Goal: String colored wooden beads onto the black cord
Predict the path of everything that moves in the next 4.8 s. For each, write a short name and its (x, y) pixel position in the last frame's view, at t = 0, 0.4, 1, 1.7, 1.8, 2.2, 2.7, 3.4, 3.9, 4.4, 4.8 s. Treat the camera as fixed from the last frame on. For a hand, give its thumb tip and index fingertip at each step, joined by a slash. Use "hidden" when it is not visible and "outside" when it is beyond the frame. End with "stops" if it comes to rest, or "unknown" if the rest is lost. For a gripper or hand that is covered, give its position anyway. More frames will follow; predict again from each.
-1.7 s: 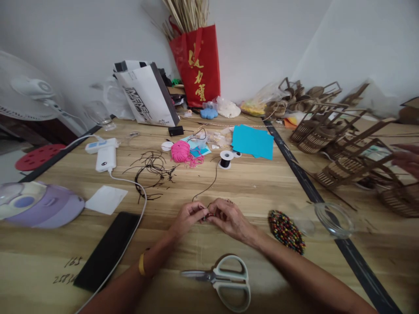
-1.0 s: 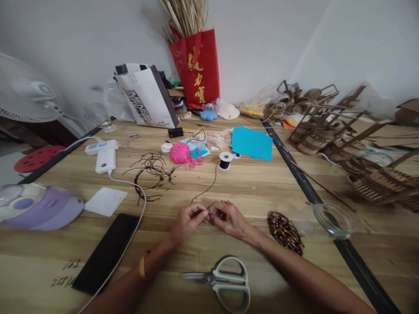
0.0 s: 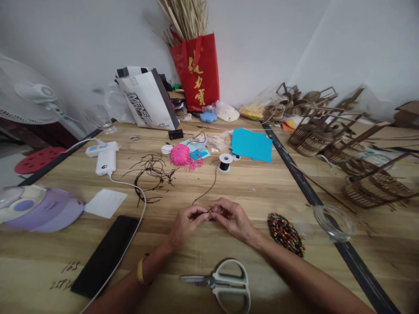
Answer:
right hand: (211, 214)/(209, 211) (214, 215)/(210, 220) (213, 210)/(214, 214) (212, 216)/(208, 221) (213, 215)/(209, 219) (215, 214)/(212, 217) (214, 215)/(211, 220) (207, 219)/(214, 214) (207, 221)/(211, 219) stops

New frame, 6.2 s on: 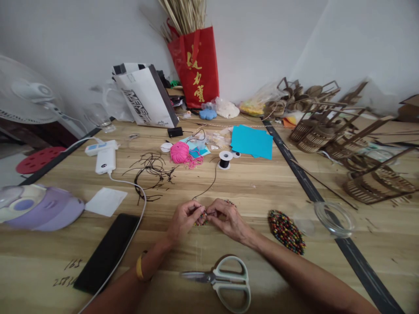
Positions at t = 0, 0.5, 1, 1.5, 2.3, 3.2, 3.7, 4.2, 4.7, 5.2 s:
colored wooden bead bracelet on black cord: (202, 218) (204, 220) (205, 216) (212, 220) (207, 220) (206, 221) (213, 225) (209, 223) (211, 223) (208, 229)
left hand: (207, 208)/(204, 215) (207, 210)/(205, 216) (206, 215)/(209, 210) (207, 218)/(213, 217) (210, 219)/(207, 217) (208, 220)/(212, 221) (210, 222)/(214, 226) (208, 217)/(208, 219) (208, 217)/(209, 219) (210, 214)/(207, 216)

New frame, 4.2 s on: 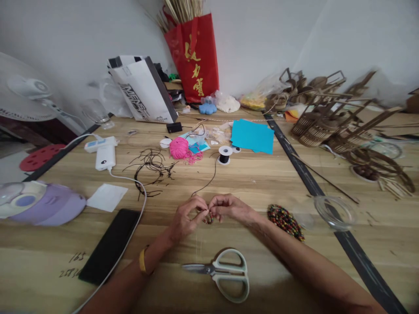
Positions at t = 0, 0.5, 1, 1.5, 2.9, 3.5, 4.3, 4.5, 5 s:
colored wooden bead bracelet on black cord: (208, 217) (210, 217) (207, 223) (203, 227) (204, 225) stops

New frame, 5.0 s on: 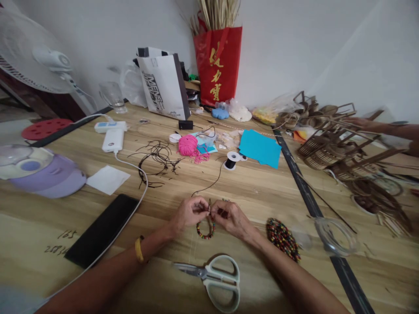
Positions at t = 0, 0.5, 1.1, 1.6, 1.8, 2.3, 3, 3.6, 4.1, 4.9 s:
colored wooden bead bracelet on black cord: (205, 227) (208, 227) (206, 225) (206, 223) (205, 223) (206, 219) (207, 218) (207, 216) (206, 216) (206, 212)
left hand: (208, 214)/(208, 212) (208, 212)/(209, 213) (209, 211)/(210, 212) (210, 209)/(208, 211) (209, 207)/(207, 211) (213, 207)/(207, 210) (214, 209)/(210, 210) (214, 211)/(209, 212) (213, 210)/(209, 211) (213, 207)/(208, 215)
right hand: (214, 216)/(213, 220) (215, 214)/(213, 218) (211, 209)/(210, 210) (211, 210)/(213, 215) (214, 213)/(215, 219) (216, 212)/(217, 217) (215, 210)/(215, 217) stops

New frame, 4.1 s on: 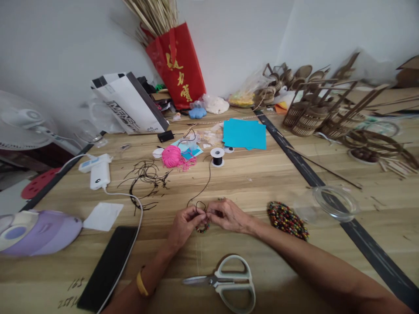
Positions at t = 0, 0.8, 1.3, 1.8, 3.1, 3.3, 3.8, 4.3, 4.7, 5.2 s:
colored wooden bead bracelet on black cord: (202, 223) (202, 220) (202, 218) (205, 217) (201, 225) (205, 222) (210, 218) (208, 219) (201, 223) (191, 220)
left hand: (207, 216)/(205, 218) (206, 213)/(204, 222) (204, 213)/(202, 225) (205, 220)/(203, 232) (204, 216)/(206, 220) (203, 216)/(205, 209) (189, 204)/(191, 200) (204, 215)/(206, 214) (206, 217)/(207, 220) (196, 208)/(199, 212)
right hand: (209, 216)/(210, 220) (210, 215)/(211, 219) (210, 216)/(212, 221) (211, 219)/(215, 224) (207, 217)/(207, 218) (208, 214)/(209, 213) (212, 209)/(207, 207) (207, 212)/(204, 209) (209, 213)/(210, 212) (233, 290)/(225, 274)

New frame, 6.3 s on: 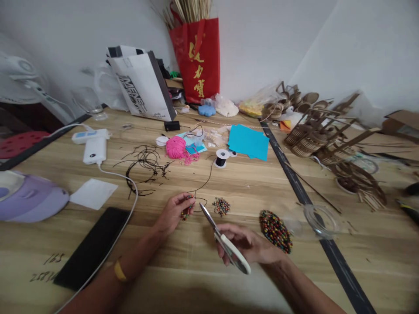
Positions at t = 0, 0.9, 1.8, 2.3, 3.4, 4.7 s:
colored wooden bead bracelet on black cord: (187, 210) (189, 211) (194, 214) (194, 214) (196, 216) (196, 216)
white-handled scissors: (223, 239) (220, 231) (220, 230) (222, 230) stops
left hand: (196, 201)/(194, 201) (197, 202)/(197, 202) (204, 209)/(202, 208) (204, 210)/(202, 209) stops
right hand: (235, 268)/(214, 234) (217, 249)/(214, 228) (218, 243)/(214, 224) (218, 240)/(215, 227) (218, 242)/(215, 227) (220, 236)/(212, 228)

